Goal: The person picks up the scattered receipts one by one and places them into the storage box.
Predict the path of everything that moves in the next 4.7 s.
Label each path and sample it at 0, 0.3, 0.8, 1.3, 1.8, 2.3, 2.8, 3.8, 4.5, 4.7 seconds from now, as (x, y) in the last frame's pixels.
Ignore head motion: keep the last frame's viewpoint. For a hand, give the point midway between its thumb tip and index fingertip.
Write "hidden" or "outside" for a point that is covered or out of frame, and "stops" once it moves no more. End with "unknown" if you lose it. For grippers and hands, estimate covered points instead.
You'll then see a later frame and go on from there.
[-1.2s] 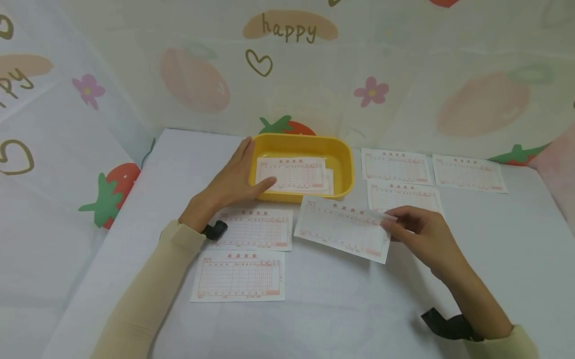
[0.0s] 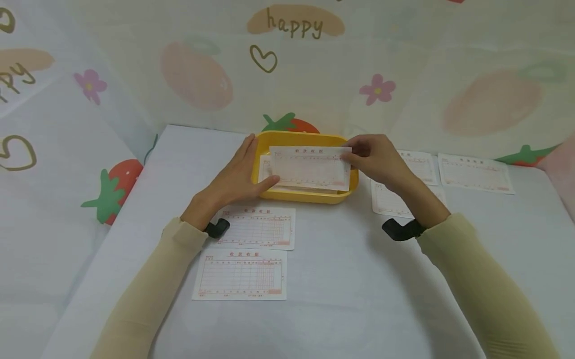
white receipt with red print: (310, 169) (306, 174) (303, 181) stops
right hand: (334, 156) (327, 162) (331, 165) (322, 183) (304, 205) (285, 220) (280, 224) (277, 222) (289, 219) (294, 221)

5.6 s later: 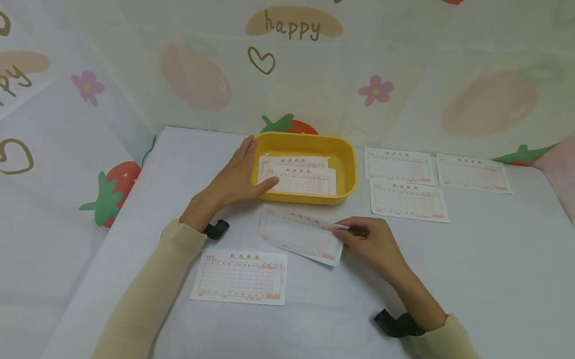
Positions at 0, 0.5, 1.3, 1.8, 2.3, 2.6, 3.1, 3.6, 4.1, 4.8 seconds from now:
white receipt with red print: (303, 235) (323, 220) (328, 168) (295, 170) (289, 175) stops
right hand: (328, 226) (349, 209) (351, 160) (321, 159) (307, 161) (304, 156) (299, 168) (299, 192) (284, 233) (271, 260)

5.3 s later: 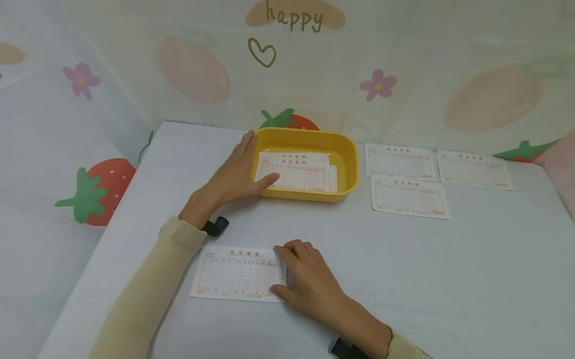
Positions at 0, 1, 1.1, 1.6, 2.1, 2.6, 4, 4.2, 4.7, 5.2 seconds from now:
white receipt with red print: (239, 273) (241, 275) (244, 275) (262, 263) (274, 249) (286, 231) (312, 161) (314, 163) (296, 178) (296, 178)
right hand: (271, 263) (272, 260) (273, 258) (287, 249) (301, 238) (316, 221) (334, 152) (334, 153) (356, 148) (383, 160)

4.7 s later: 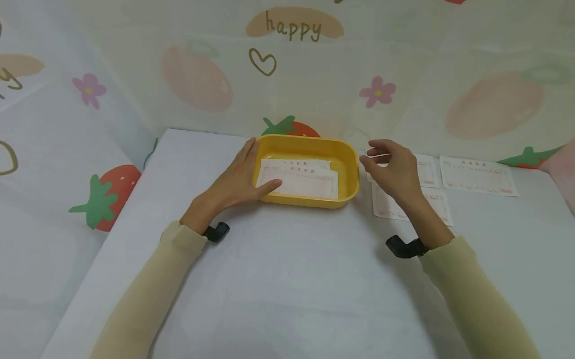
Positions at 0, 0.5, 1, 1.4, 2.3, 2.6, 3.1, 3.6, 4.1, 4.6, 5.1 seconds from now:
white receipt with red print: (392, 205) (392, 205) (392, 205) (392, 205) (392, 205) (392, 205) (392, 205) (392, 205) (392, 205) (392, 205) (411, 200)
right hand: (356, 153) (383, 165) (406, 182) (417, 189) (417, 199) (417, 200) (416, 199) (416, 199) (416, 198) (418, 197) (422, 198)

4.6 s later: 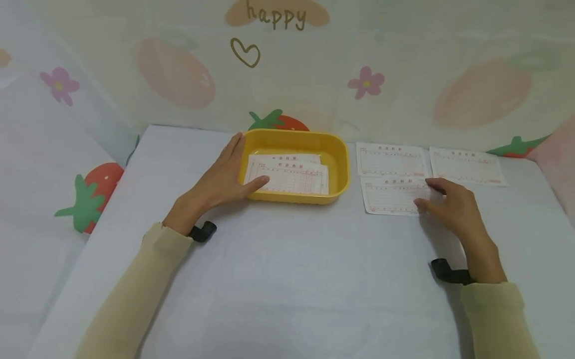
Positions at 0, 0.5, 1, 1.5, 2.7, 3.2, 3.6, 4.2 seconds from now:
white receipt with red print: (400, 196) (401, 195) (405, 194) (405, 190) (405, 181) (381, 156) (328, 159) hidden
right hand: (408, 191) (413, 191) (417, 192) (420, 190) (429, 181) (408, 159) (355, 155) unknown

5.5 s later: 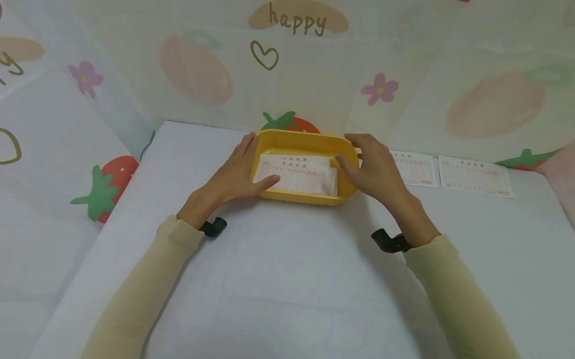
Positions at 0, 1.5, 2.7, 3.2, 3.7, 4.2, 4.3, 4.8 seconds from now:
white receipt with red print: (414, 169) (414, 169) (414, 169) (399, 167) (401, 167) (404, 163) (406, 162) (420, 138)
right hand: (334, 151) (404, 156) (407, 166) (410, 166) (412, 167) (421, 165) (424, 163) (437, 151)

